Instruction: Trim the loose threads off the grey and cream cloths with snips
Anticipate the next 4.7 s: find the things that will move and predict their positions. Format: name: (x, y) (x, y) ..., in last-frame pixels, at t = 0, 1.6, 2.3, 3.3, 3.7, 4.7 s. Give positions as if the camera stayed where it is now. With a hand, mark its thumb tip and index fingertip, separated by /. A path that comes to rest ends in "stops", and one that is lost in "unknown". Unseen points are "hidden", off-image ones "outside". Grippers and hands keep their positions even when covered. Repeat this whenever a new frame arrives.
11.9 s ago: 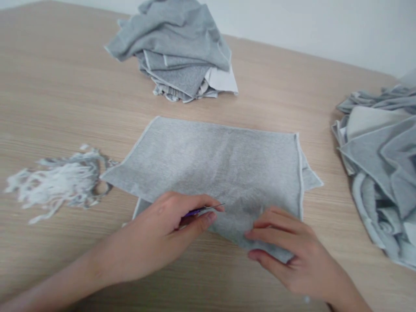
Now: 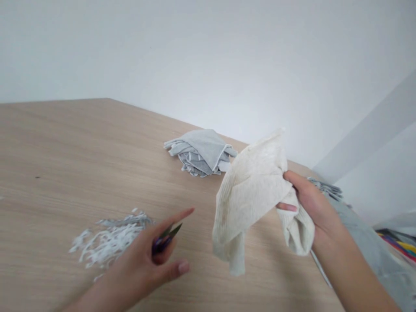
purple thread snips: (166, 239) (177, 244) outside outside outside outside
cream cloth: (260, 191) (214, 302) outside outside outside outside
left hand: (188, 256)/(189, 214) (203, 253)/(195, 255) outside/(164, 290) outside outside outside
right hand: (273, 178)/(275, 183) outside/(226, 270) outside/(232, 297) outside/(225, 290) outside/(223, 299) outside/(213, 304)

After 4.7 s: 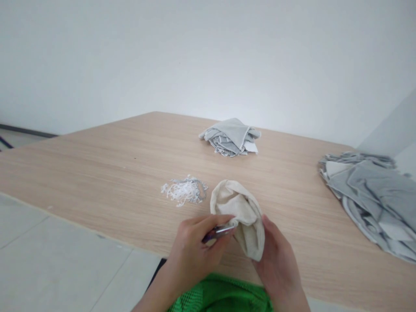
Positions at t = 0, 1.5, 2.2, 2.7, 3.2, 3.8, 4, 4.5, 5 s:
purple thread snips: (218, 231) (227, 232) (222, 232) (227, 230) (232, 235) (235, 233) stops
cream cloth: (239, 215) (248, 213) stops
left hand: (229, 228)/(237, 222) (240, 230)/(242, 233) (236, 227)/(238, 216) (232, 228)/(240, 214) (238, 237)/(244, 220) stops
right hand: (262, 214)/(248, 212) (244, 231)/(238, 224) (247, 229)/(241, 225) (247, 230)/(241, 226) (246, 230)/(241, 228) stops

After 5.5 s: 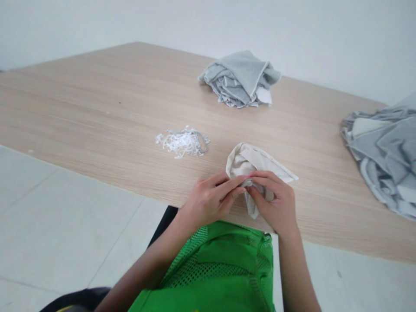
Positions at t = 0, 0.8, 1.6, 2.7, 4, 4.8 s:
purple thread snips: (240, 185) (241, 184) (241, 182) (241, 181) (238, 179) (214, 168)
cream cloth: (254, 166) (253, 166) (254, 166) (254, 165) (256, 162) (260, 155)
left hand: (240, 191)/(249, 176) (240, 188)/(247, 176) (240, 187)/(247, 177) (237, 185)/(245, 175) (234, 181)/(240, 177) (218, 170)/(223, 161)
right hand: (250, 185)/(245, 183) (249, 185)/(245, 183) (250, 184)/(245, 183) (251, 181)/(245, 180) (253, 180)/(248, 177) (259, 183)/(247, 173)

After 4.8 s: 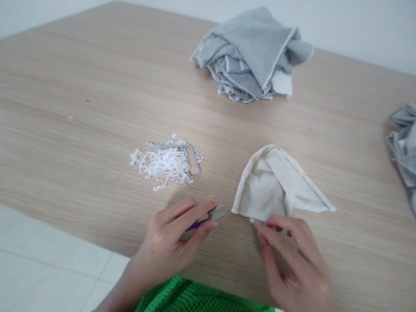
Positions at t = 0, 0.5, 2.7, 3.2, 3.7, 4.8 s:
purple thread snips: (205, 219) (199, 218) hidden hidden hidden (283, 203)
cream cloth: (274, 185) (274, 185) (261, 188) (269, 186) (288, 175) (268, 177)
right hand: (269, 238)/(253, 226) (249, 241)/(241, 241) (328, 209)/(319, 197) (335, 215)/(332, 205) (346, 199)/(354, 194) (326, 203)/(319, 205)

